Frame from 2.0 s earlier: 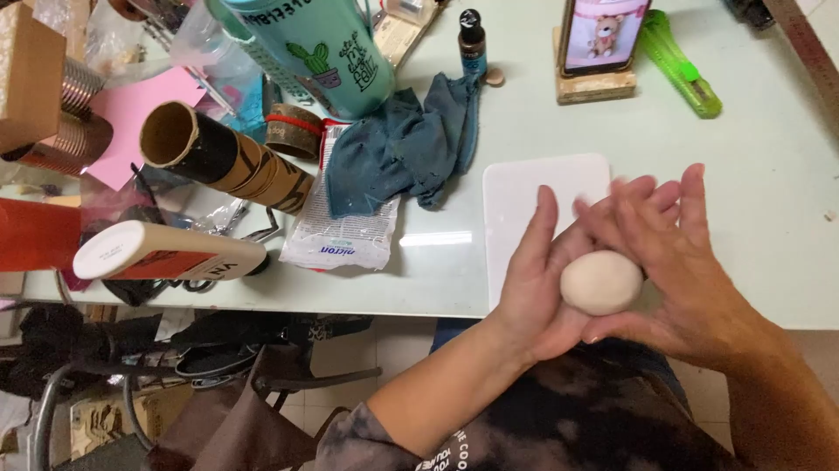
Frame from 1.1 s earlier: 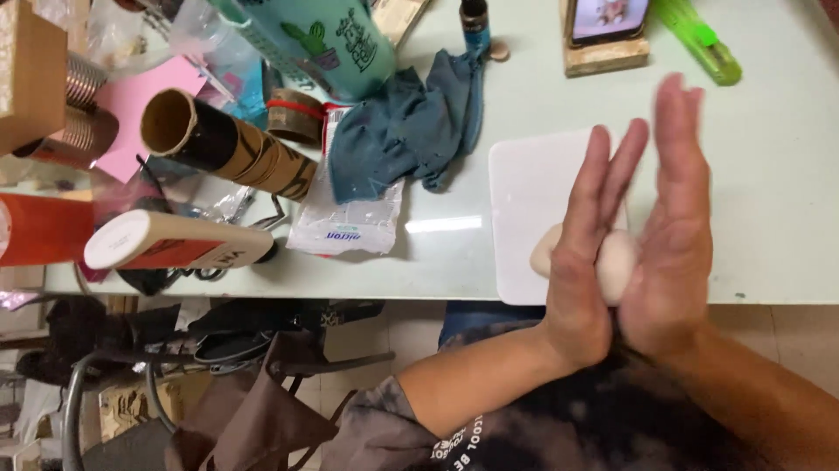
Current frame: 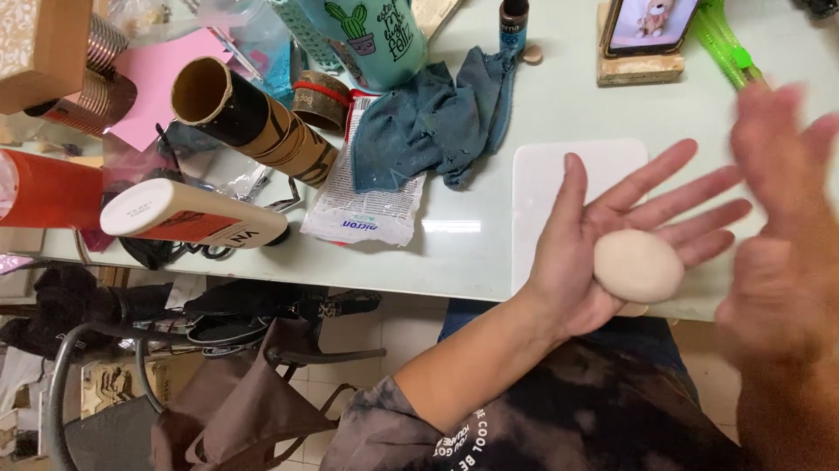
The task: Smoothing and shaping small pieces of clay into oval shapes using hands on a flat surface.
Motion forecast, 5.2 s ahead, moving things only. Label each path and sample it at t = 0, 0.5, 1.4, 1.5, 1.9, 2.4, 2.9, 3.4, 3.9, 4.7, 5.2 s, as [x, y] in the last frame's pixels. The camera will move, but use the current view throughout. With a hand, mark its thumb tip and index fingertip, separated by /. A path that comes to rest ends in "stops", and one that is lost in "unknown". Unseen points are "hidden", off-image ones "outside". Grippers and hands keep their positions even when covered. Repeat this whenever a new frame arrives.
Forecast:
pale oval clay piece: [637, 266] [627, 282] [625, 280] [633, 276] [642, 283] [718, 254] [655, 245] [671, 223] [744, 198] [739, 206] [732, 216]
left hand: [566, 152]/[694, 148] [560, 176]/[634, 119] [569, 192]/[688, 154] [550, 177]/[678, 136] [550, 180]/[680, 136] [511, 185]/[617, 126] [430, 216]/[459, 187] [580, 290]/[564, 214] [547, 283]/[544, 225] [501, 239]/[502, 218] [694, 220]/[690, 236]
right hand: [770, 257]/[746, 119] [715, 177]/[780, 43] [685, 251]/[694, 104] outside/[715, 76] [744, 181]/[753, 72] [690, 257]/[754, 218] [655, 222]/[723, 157] [660, 266]/[659, 189] [805, 174]/[780, 135] [713, 227]/[722, 163] [803, 220]/[766, 163]

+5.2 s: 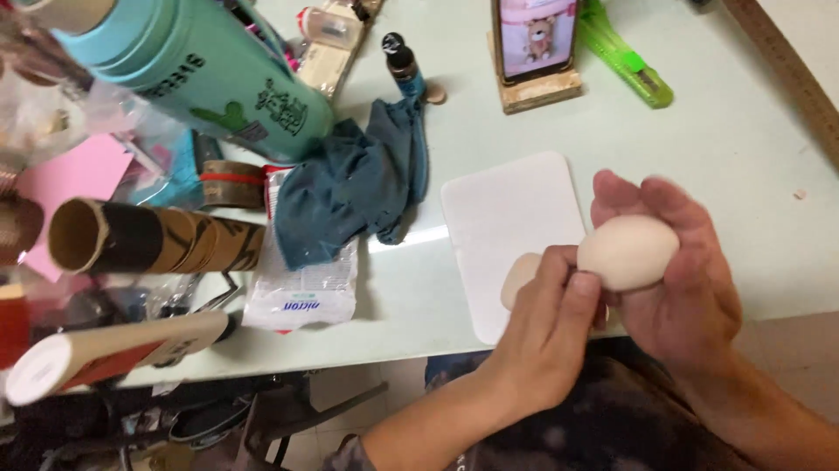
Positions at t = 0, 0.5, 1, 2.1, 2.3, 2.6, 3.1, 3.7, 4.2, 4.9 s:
pale oval clay piece: [628, 253] [634, 292] [637, 217] [626, 218] [656, 226] [672, 232] [543, 158] [530, 167] [525, 191] [529, 192]
left hand: [586, 273]/[595, 276] [589, 297]/[604, 295] [400, 291]/[419, 262] [388, 275]/[403, 267] [407, 297]/[415, 285] [419, 306]/[428, 297] [552, 200]/[537, 112] [526, 194]/[501, 142] [470, 148]/[540, 151] [542, 202]/[560, 191]
right hand: [687, 255]/[651, 186] [624, 358]/[621, 238] [632, 209]/[641, 133] [639, 153]/[643, 113] [709, 166]/[708, 113] [657, 255]/[664, 195] [560, 92]/[524, 163] [513, 205]/[514, 134] [491, 226]/[486, 170] [500, 223]/[490, 181]

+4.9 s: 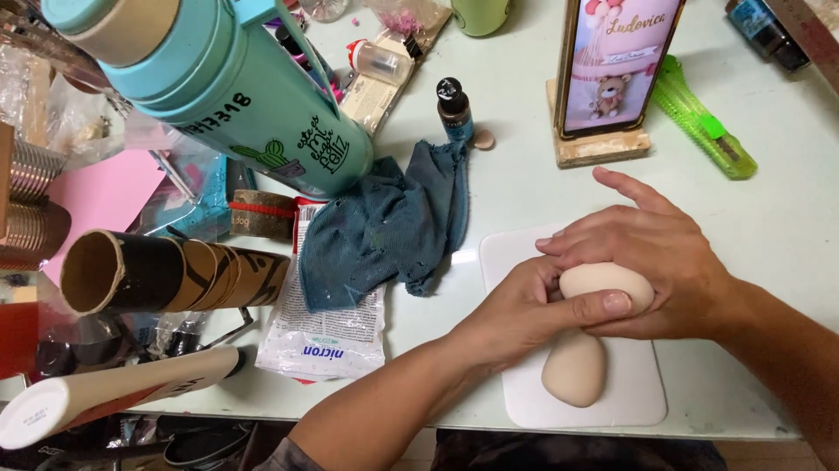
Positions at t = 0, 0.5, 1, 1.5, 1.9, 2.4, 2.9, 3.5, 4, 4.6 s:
pale oval clay piece: [606, 285] [617, 291] [603, 276] [617, 276] [607, 277] [604, 270] [581, 271] [596, 286] stops
left hand: [621, 299]/[638, 282] [588, 261]/[631, 274] [554, 230]/[618, 229] [576, 258]/[618, 242] [607, 286]/[625, 255] [541, 236]/[618, 235] [529, 219]/[598, 213] [547, 291]/[533, 238] [569, 314]/[574, 250] [563, 289]/[574, 247]
right hand: [563, 314]/[555, 264] [565, 313]/[564, 265] [570, 323]/[573, 236] [572, 312]/[588, 235] [576, 308]/[589, 220] [565, 326]/[586, 190] [580, 314]/[558, 236] [622, 320]/[579, 254] [618, 331]/[592, 244] [605, 320]/[588, 257]

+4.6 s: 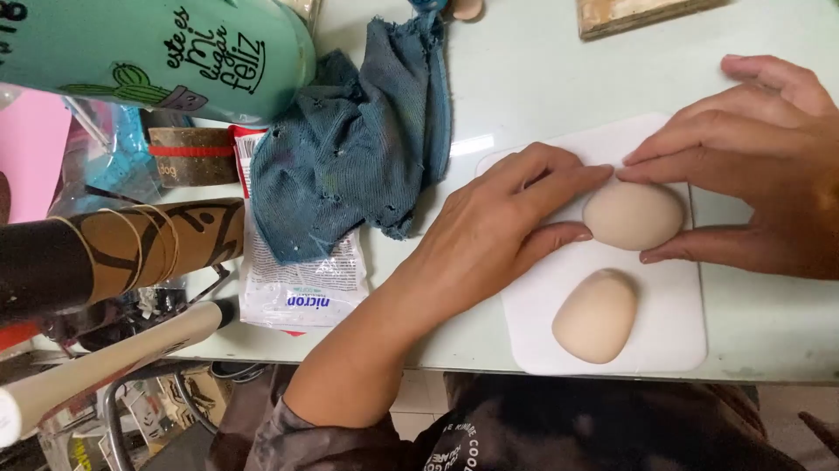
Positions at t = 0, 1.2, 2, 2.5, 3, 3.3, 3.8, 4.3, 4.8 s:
pale oval clay piece: [633, 215] [624, 199] [675, 138] [620, 179] [621, 151] [630, 175] [591, 208] [560, 234] [597, 245]
left hand: [584, 229]/[605, 168] [591, 174]/[650, 178] [528, 213]/[525, 78] [622, 253]/[593, 141] [541, 162]/[608, 117] [571, 179]/[629, 118] [534, 142]/[642, 142] [535, 189]/[607, 94] [453, 158]/[561, 71]
right hand: [640, 257]/[624, 174] [614, 256]/[628, 147] [764, 135]/[643, 79] [689, 174]/[608, 113] [602, 195]/[667, 108] [589, 247]/[657, 110] [581, 256]/[602, 151] [592, 165]/outside [721, 183]/[560, 191]

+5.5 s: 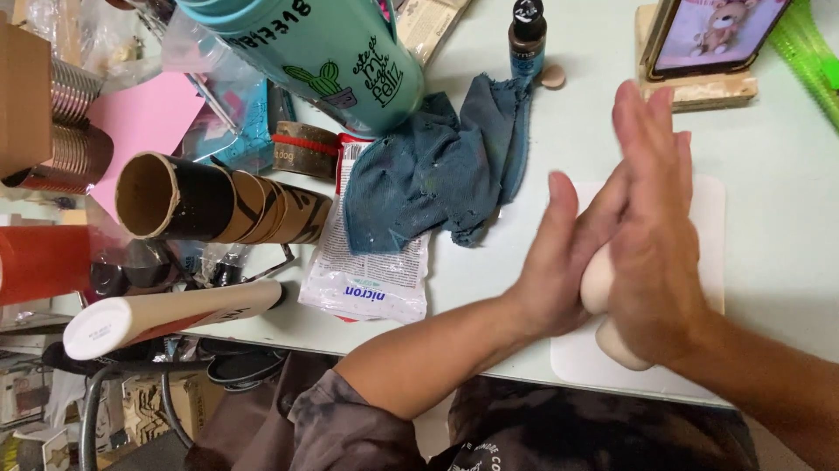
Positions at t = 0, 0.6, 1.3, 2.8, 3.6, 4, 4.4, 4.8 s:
pale oval clay piece: [598, 281] [570, 271] [591, 247] [594, 263] [597, 248] [595, 237] [602, 237] [609, 253]
left hand: [555, 177]/[665, 129] [511, 154]/[616, 127] [505, 145]/[664, 126] [528, 136]/[670, 127] [525, 136]/[662, 133] [530, 141]/[657, 136] [531, 155]/[657, 125] [559, 191]/[672, 182]
right hand: [640, 199]/[613, 115] [624, 206]/[592, 150] [564, 281]/[598, 195] [580, 296]/[610, 175] [576, 281]/[636, 178] [572, 303]/[646, 164] [670, 286]/[754, 69] [639, 246]/[622, 120]

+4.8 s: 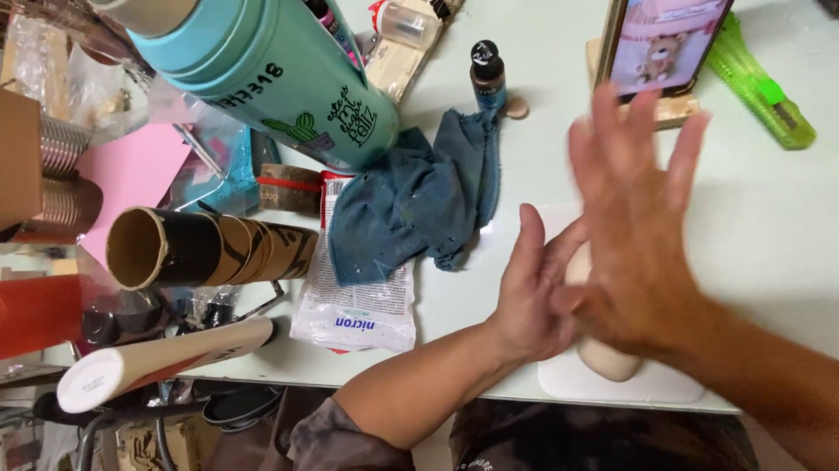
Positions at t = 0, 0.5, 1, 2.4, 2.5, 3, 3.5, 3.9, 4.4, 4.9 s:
pale oval clay piece: [579, 268] [618, 291] outside outside outside outside outside outside outside outside
left hand: [532, 212]/[635, 197] [558, 223]/[680, 179] outside/[758, 362] [663, 368]/[748, 346] [658, 384]/[749, 347] [654, 388]/[822, 352] [638, 381]/outside [625, 372]/outside [652, 375]/outside [650, 374]/[812, 345]
right hand: [599, 263]/[575, 149] outside/[771, 124] outside outside/[762, 428] outside/[746, 417] outside outside outside/[752, 439] outside/[823, 457] outside/[795, 421]

